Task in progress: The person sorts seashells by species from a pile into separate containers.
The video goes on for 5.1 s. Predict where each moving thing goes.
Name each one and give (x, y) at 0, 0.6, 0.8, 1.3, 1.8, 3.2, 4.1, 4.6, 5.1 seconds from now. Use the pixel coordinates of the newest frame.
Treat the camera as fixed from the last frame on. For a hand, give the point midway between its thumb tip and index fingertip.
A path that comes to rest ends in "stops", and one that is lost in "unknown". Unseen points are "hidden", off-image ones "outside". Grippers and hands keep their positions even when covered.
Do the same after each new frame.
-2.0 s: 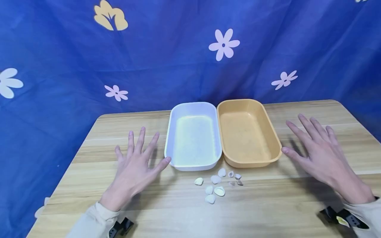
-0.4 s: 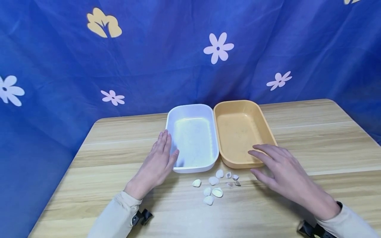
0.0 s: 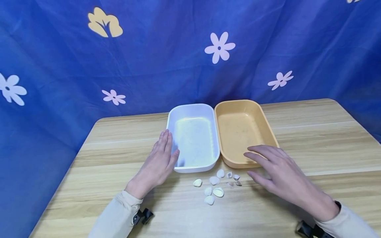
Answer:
white oval clam shell: (218, 192) (218, 192) (218, 192) (218, 192) (218, 192) hidden (221, 203) stops
right hand: (237, 163) (230, 172) (228, 177) (221, 186) (215, 191) (208, 198) (212, 202) stops

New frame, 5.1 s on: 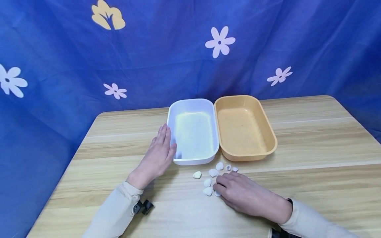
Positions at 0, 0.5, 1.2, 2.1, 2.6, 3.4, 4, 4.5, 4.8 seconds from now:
white oval clam shell: (217, 194) (215, 192) (206, 169) (196, 148) (197, 146) hidden hidden hidden hidden
right hand: (209, 192) (206, 192) (195, 169) (183, 148) (183, 147) (184, 156) (186, 165) (181, 179) (180, 185)

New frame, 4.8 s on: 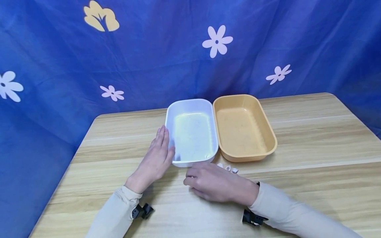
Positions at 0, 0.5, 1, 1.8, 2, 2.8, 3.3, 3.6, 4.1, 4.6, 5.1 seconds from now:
right hand: (180, 188) (184, 191) (187, 185) (183, 187) (181, 181) (186, 145) (190, 146) (188, 146) (191, 147) (196, 169) (198, 193)

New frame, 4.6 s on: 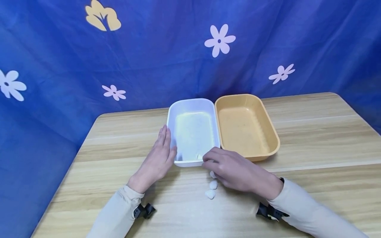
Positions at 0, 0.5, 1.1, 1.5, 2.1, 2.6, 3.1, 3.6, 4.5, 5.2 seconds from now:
white ribbed clam shell: (210, 194) (210, 194) (208, 203) (206, 204) (200, 160) hidden hidden hidden (196, 144) (196, 144)
right hand: (198, 169) (199, 193) (201, 202) (197, 203) (188, 162) (187, 147) (187, 147) (187, 144) (197, 157) (202, 173)

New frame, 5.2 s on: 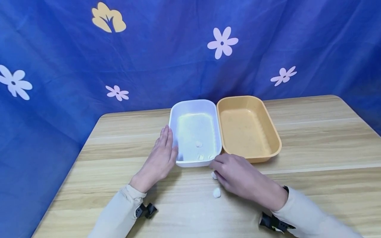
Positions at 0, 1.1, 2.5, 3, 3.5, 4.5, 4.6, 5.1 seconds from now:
small white clam shell: (217, 192) (215, 195) (214, 192) (216, 191) (215, 189) (214, 183) (214, 182) (204, 170)
right hand: (204, 173) (206, 196) (207, 195) (208, 194) (207, 191) (205, 185) (205, 184) (193, 171)

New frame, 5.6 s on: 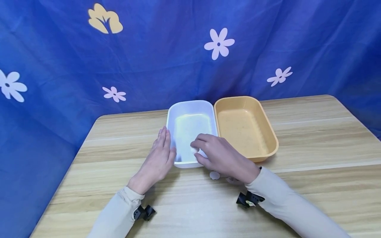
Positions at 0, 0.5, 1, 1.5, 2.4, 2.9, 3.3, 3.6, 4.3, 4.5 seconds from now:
small white clam shell: (199, 152) hidden hidden hidden (189, 149) stops
pale lilac-white clam shell: (214, 175) (214, 175) (214, 175) (214, 175) (214, 175) (213, 177) (213, 181) (212, 184) stops
right hand: (184, 151) (176, 145) (177, 149) (180, 149) (200, 169) (207, 181) (205, 182) (203, 185) stops

